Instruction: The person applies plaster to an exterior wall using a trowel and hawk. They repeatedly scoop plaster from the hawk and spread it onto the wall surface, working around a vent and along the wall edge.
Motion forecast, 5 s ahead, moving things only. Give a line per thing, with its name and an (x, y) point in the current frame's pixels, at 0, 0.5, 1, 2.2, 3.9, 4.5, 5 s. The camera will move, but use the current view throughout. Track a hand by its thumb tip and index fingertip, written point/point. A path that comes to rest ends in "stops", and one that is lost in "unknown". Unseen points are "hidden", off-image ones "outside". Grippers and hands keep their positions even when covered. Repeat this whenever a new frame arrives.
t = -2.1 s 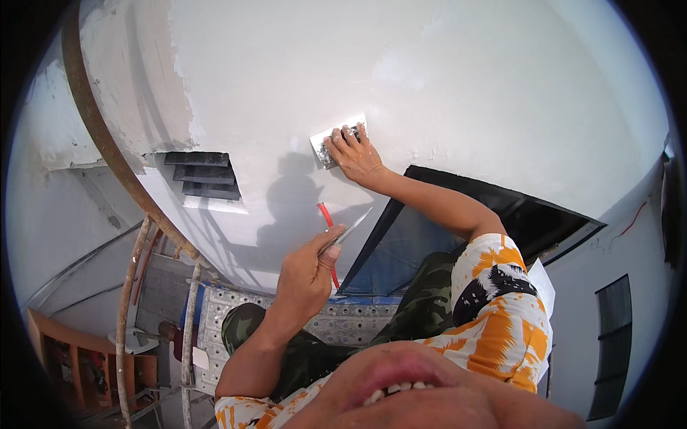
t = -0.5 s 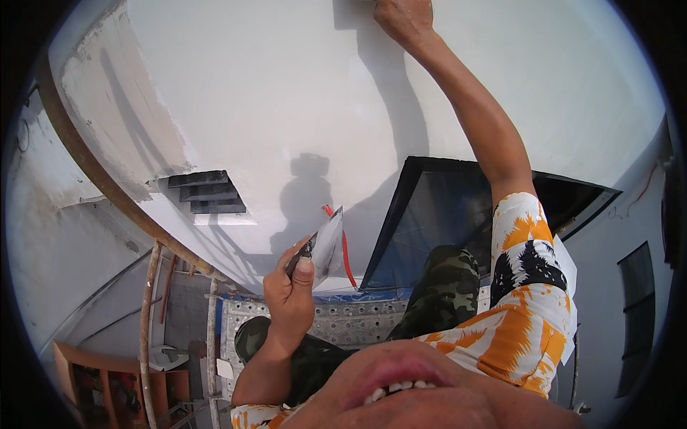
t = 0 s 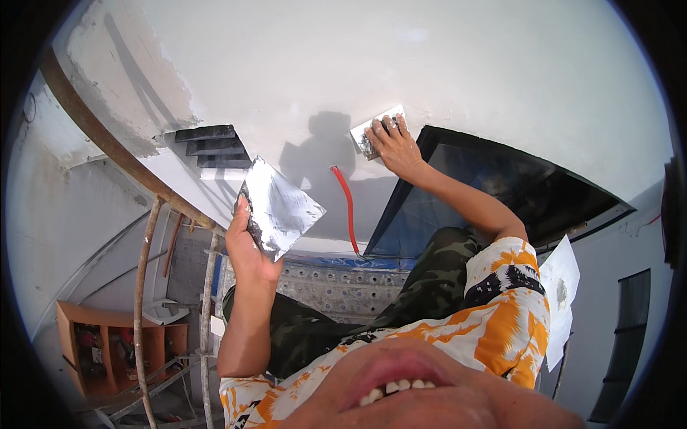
wide metal plaster blade used as a hawk: (278, 208) (307, 199) (322, 175) (300, 213) (285, 211) (331, 211) (273, 209)
narrower metal plastering scraper with dark grip: (378, 131) (350, 179) (388, 140) (391, 15) hidden (367, 185) (482, 205)
left hand: (241, 199)/(258, 181) (281, 184)/(296, 172) (314, 209)/(314, 180) (282, 239)/(292, 212) (254, 196)/(275, 184) (308, 191)/(322, 185) (269, 185)/(283, 188)
right hand: (382, 145)/(369, 127) (376, 183)/(336, 174) (399, 125)/(380, 119) (403, 23)/(378, 3) unknown

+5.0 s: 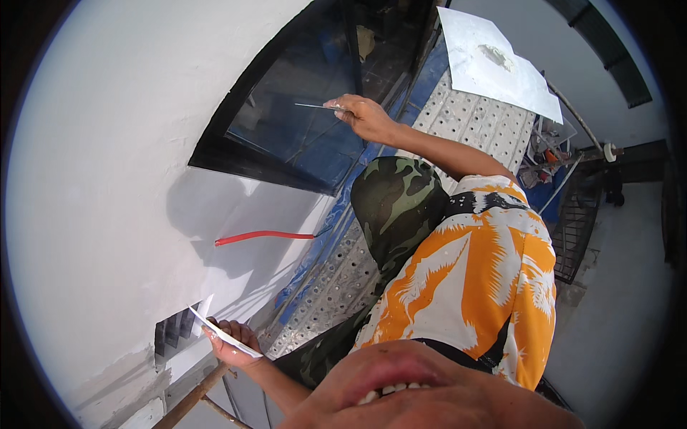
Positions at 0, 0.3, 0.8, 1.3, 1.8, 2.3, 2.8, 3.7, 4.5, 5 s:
wide metal plaster blade used as a hawk: (225, 335) (260, 308) (254, 287) (270, 265) (275, 232) (341, 110) (257, 175) (102, 341) (121, 406) (122, 405)
narrower metal plastering scraper with dark grip: (320, 106) (496, 65) (494, 63) (504, 79) (484, 77) (387, 61) (314, 117) (70, 137) hidden hidden
left hand: (205, 330)/(210, 320) (236, 306)/(241, 296) (240, 279)/(248, 273) (253, 252)/(260, 247) (256, 217)/(263, 213) (318, 109)/(326, 104) (235, 180)/(236, 169) (103, 365)/(94, 350) outside/(115, 418) outside/(116, 416)
right hand: (342, 119)/(332, 110) (493, 82)/(489, 68) (500, 73)/(497, 68) (502, 80)/(500, 77) (495, 76)/(489, 72) (405, 75)/(393, 58) (337, 112)/(307, 127) (84, 139)/(77, 140) unknown

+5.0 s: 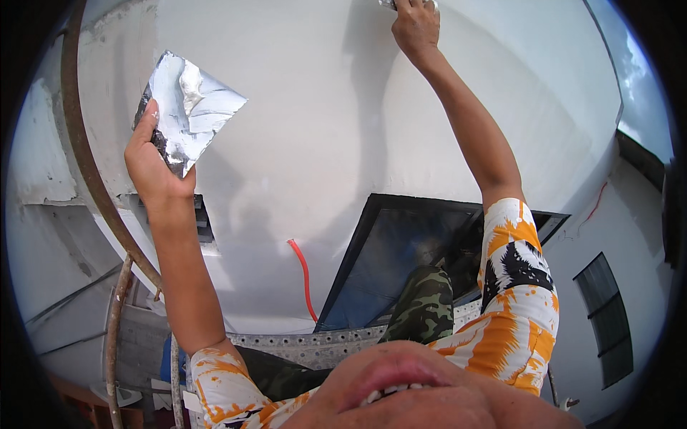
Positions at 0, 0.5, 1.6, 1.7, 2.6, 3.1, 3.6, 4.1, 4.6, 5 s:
wide metal plaster blade used as a hawk: (188, 110) (198, 107) (211, 107) (213, 108) (212, 105) (215, 103) stops
narrower metal plastering scraper with dark grip: (399, 3) (386, 15) hidden hidden hidden (406, 10) (395, 13) (383, 16) (373, 15) (375, 34)
left hand: (151, 102)/(163, 91) (161, 98)/(173, 86) (178, 95)/(190, 87) (179, 95)/(192, 87) (176, 94)/(189, 86) (175, 90)/(187, 82) (173, 87)/(188, 79) (177, 88)/(189, 80) (179, 89)/(191, 83) (180, 91)/(193, 85)
right hand: (394, 14)/outside (394, 21)/(389, 6) outside outside (403, 6)/outside (402, 10)/outside (381, 3)/outside (391, 18)/(380, 2) (386, 9)/outside (386, 1)/outside

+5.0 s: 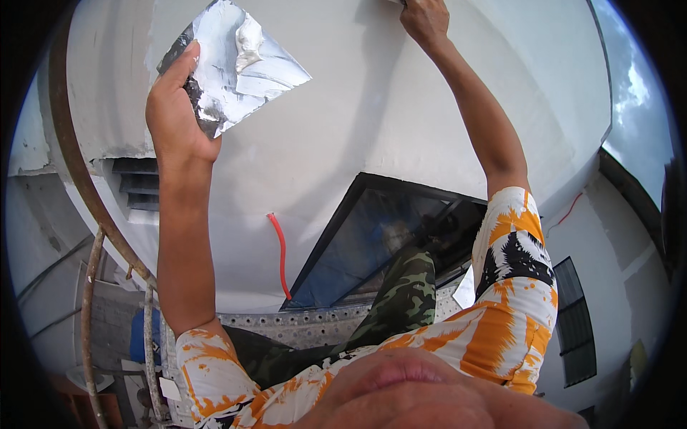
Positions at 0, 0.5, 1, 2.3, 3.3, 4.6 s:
wide metal plaster blade used as a hawk: (230, 65) (228, 69) (217, 67) (198, 67) (281, 105) (247, 79)
narrower metal plastering scraper with dark grip: (397, 20) (394, 44) hidden (364, 118) (392, 128) (420, 16)
left hand: (188, 46)/(202, 41) (186, 47)/(198, 39) (177, 49)/(189, 40) (161, 50)/(171, 39) (256, 88)/(265, 81) (221, 60)/(226, 53)
right hand: outside (397, 57)/(386, 35) outside (372, 123)/(363, 103) (387, 149)/(387, 131) (432, 23)/(431, 6)

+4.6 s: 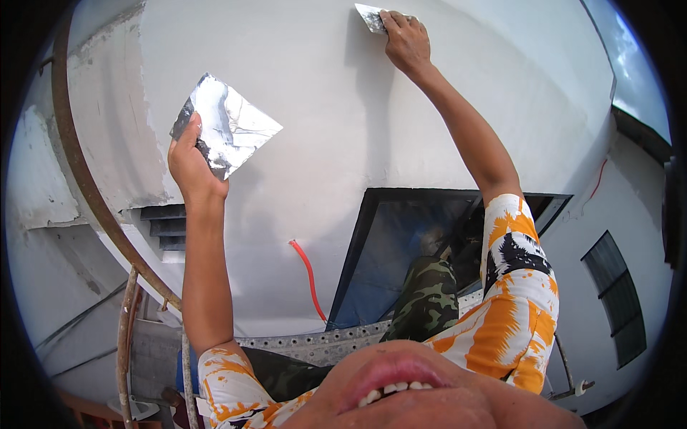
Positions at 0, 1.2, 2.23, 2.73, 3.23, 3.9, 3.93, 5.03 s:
wide metal plaster blade used as a hawk: (223, 125) (225, 120) (219, 120) (217, 121) (211, 121) (186, 130) (188, 130) (227, 157)
narrower metal plastering scraper with dark grip: (379, 19) (352, 7) hidden hidden (359, 125) hidden hidden (376, 180)
left hand: (195, 116)/(201, 108) (192, 109)/(201, 102) (187, 110)/(195, 103) (184, 108)/(192, 101) (178, 108)/(186, 101) (159, 120)/(166, 112) (161, 120)/(167, 113) (206, 142)/(212, 137)
right hand: (393, 23)/(385, 5) (358, 10)/outside outside outside (362, 136)/(348, 119) (408, 63)/(406, 48) (397, 75)/(393, 61) (384, 184)/(373, 169)

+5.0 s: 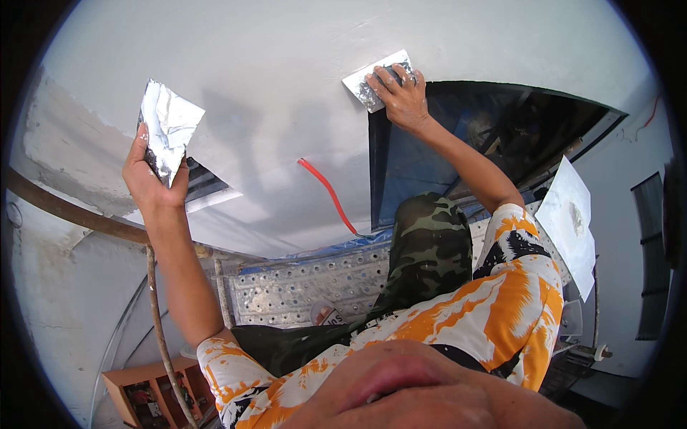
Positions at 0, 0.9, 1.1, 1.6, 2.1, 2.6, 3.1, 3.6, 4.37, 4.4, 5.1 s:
wide metal plaster blade used as a hawk: (169, 128) (158, 138) (163, 133) (214, 136) (204, 123) (211, 127) (283, 123) (280, 140) (221, 120) (203, 121) (203, 135)
narrower metal plastering scraper with dark grip: (378, 80) (402, 21) (352, 61) (381, 96) (418, 26) (354, 122) (334, 95) (305, 142) (351, 132) (360, 115) (259, 115)
left hand: (138, 131)/(147, 117) (128, 141)/(136, 126) (131, 134)/(139, 118) (181, 129)/(191, 118) (174, 118)/(184, 107) (179, 121)/(188, 109) (255, 102)/(262, 92) (256, 131)/(267, 122) (188, 122)/(196, 113) (172, 126)/(180, 115) (181, 135)/(192, 120)
right hand: (390, 83)/(370, 67) (397, 37)/(387, 13) (359, 71)/(336, 53) (395, 108)/(381, 87) (415, 40)/(410, 17) (365, 129)/(348, 114) (364, 98)/(317, 99) (335, 142)/(296, 121) (368, 133)/(345, 128) (367, 121)/(353, 116) (284, 121)/(245, 114)

